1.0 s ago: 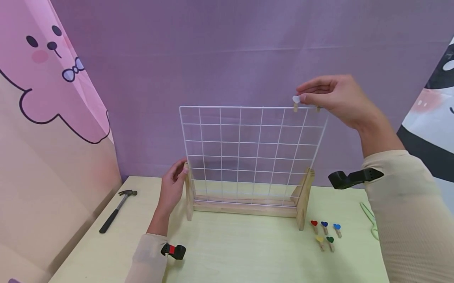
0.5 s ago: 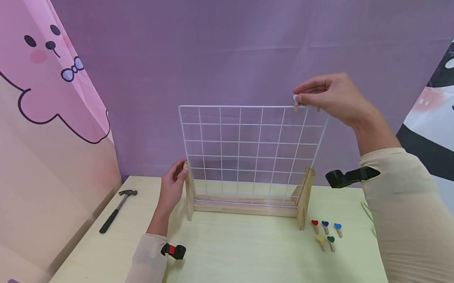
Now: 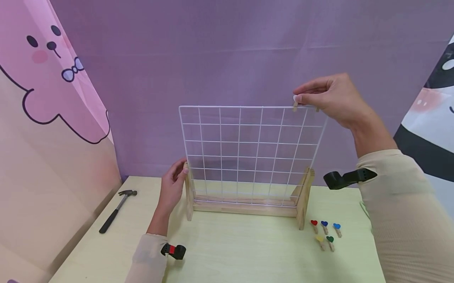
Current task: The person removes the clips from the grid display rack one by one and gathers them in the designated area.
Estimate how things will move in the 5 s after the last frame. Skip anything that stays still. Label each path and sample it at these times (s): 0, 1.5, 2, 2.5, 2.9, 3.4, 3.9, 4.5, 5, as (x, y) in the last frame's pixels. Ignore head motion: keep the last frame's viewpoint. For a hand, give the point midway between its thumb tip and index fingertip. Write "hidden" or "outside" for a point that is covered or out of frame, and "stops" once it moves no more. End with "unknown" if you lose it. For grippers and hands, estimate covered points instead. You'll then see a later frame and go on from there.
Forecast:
white heart wooden clip: (296, 102) (312, 87) (325, 108) (338, 131) (337, 157) (339, 189) (338, 222) (345, 243) (344, 246)
right hand: (301, 99) (320, 85) (333, 106) (346, 129) (344, 154) (344, 184) (341, 212) (345, 234) (344, 238)

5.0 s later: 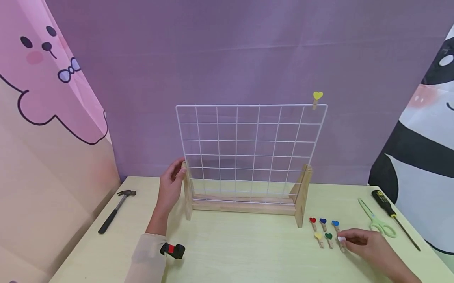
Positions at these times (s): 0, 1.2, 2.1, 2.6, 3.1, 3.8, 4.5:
right hand: (342, 235) (340, 235) (353, 227) (361, 173) (355, 138) (345, 106) (325, 97)

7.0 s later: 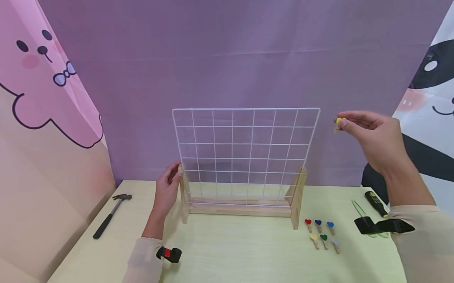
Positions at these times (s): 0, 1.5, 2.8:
yellow heart wooden clip: (338, 125) (347, 223) (348, 246)
right hand: (343, 122) (349, 215) (348, 238)

